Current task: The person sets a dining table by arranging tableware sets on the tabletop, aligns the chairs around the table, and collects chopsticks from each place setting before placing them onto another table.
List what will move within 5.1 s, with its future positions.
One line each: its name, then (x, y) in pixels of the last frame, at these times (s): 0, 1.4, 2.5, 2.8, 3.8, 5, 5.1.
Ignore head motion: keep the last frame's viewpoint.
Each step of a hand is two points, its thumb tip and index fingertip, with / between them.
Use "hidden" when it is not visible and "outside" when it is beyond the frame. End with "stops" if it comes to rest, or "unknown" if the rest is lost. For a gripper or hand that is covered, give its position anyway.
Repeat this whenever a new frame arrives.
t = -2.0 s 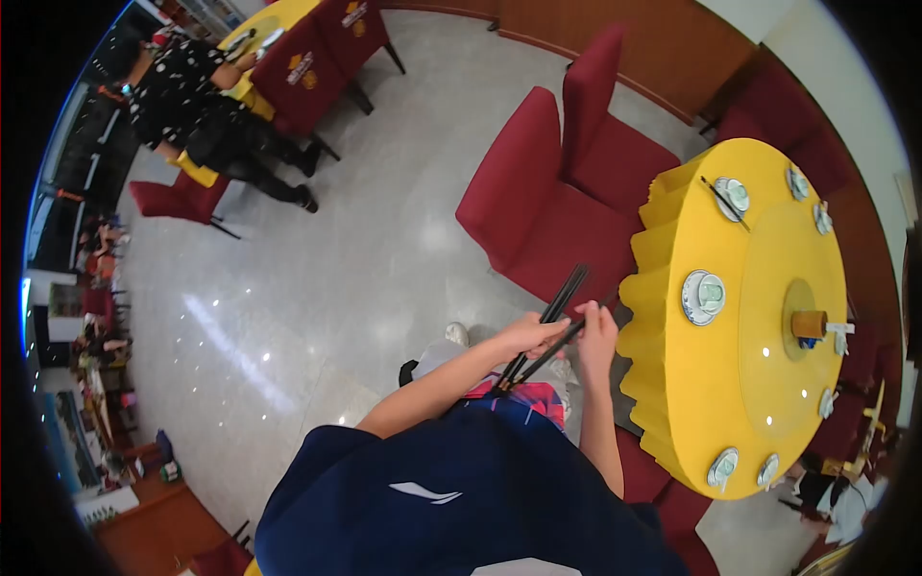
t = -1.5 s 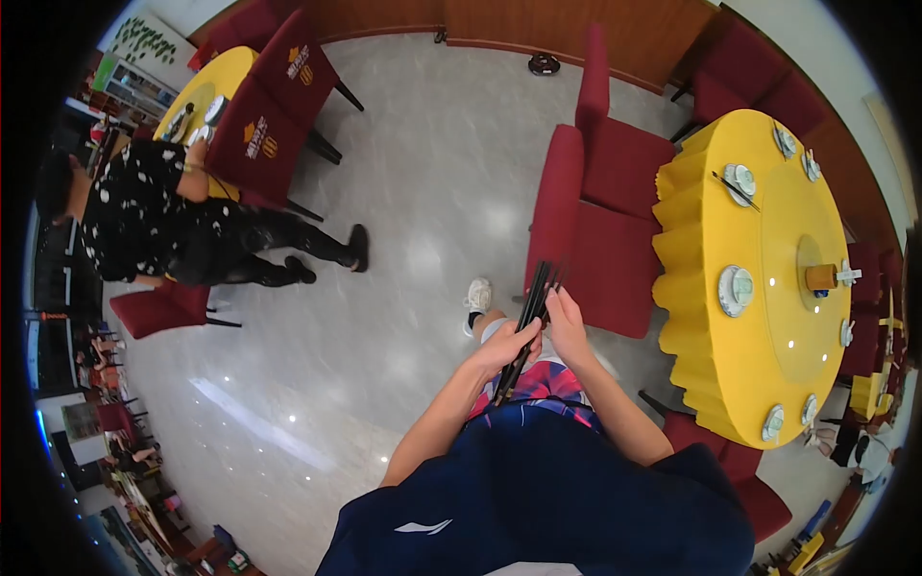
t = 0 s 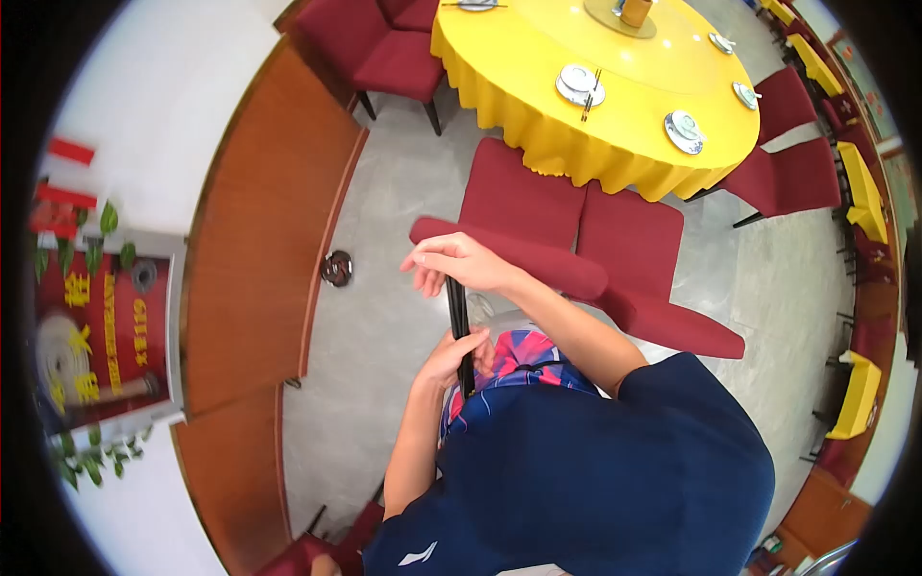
bundle of black chopsticks: (461, 331) (328, 64) outside outside outside outside outside
pair of black chopsticks: (591, 95) (590, 94) outside hidden hidden hidden hidden
left hand: (486, 325)/(479, 346) (338, 57)/(321, 64) outside outside outside outside outside
right hand: (419, 256)/(407, 269) (586, 116)/(591, 126) (422, 1)/(423, 3) outside (505, 6)/(501, 9) outside outside

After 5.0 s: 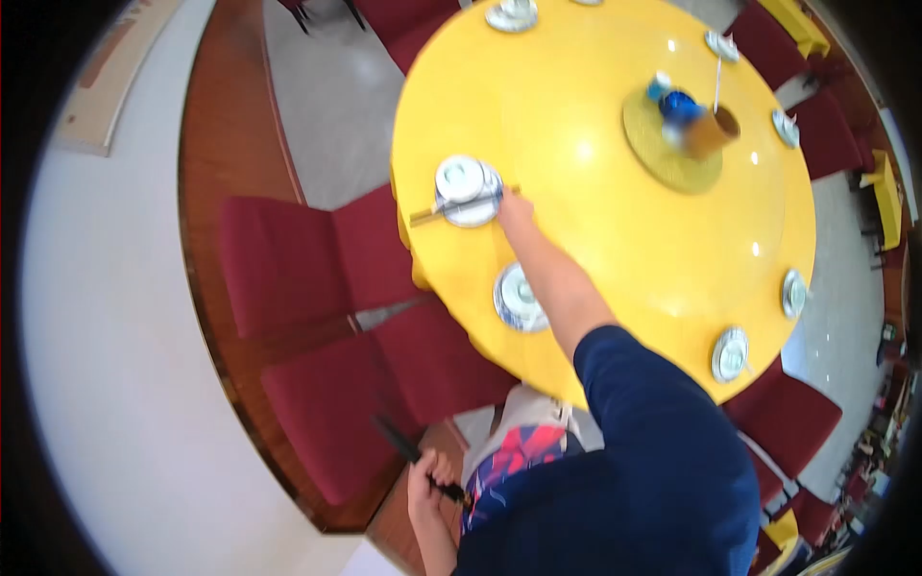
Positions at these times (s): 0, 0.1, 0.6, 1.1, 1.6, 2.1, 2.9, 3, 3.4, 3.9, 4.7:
bundle of black chopsticks: (422, 461) (419, 466) (417, 451) (534, 468) (642, 549) outside (763, 550) (770, 546) (801, 518) (859, 439) (896, 289)
pair of black chopsticks: (464, 204) (465, 205) (495, 272) (562, 470) hidden hidden hidden hidden hidden hidden hidden
left hand: (429, 451)/(428, 471) (425, 454)/(425, 472) (418, 431)/(422, 446) (551, 469)/(553, 476) (650, 554)/(644, 554) outside (761, 549)/(757, 551) (768, 546)/(765, 548) (801, 518)/(797, 522) (858, 447)/(855, 447) (879, 286)/(880, 290)
right hand: (505, 186)/(505, 196) (502, 185)/(501, 198) (550, 256)/(537, 262) (590, 444)/(577, 443) (689, 539)/(688, 530) outside (778, 536)/(774, 535) (784, 535)/(780, 534) (823, 491)/(817, 495) (874, 422)/(871, 433) unknown

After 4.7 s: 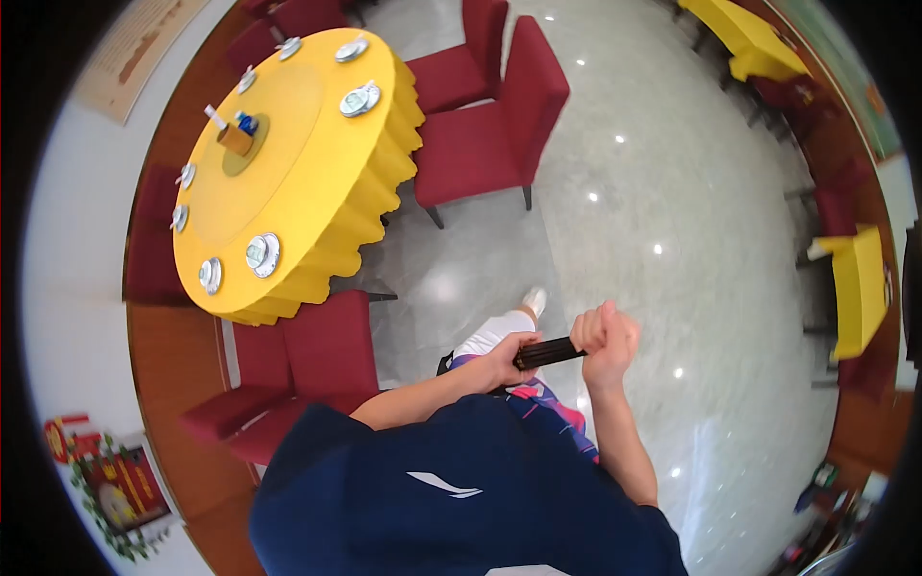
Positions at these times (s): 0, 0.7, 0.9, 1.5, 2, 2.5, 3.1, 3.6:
bundle of black chopsticks: (565, 348) (649, 79) (653, 39) (633, 9) outside outside (725, 3) (730, 9)
left hand: (539, 332)/(533, 341) (636, 111)/(638, 109) (642, 62)/(647, 66) (632, 3)/(638, 7) outside/(685, 1) outside outside (724, 5)/(720, 4)
right hand: (618, 299)/(609, 342) (667, 30)/(666, 37) (663, 4)/(665, 12) outside outside outside (741, 10)/(737, 8) (739, 14)/(738, 15)

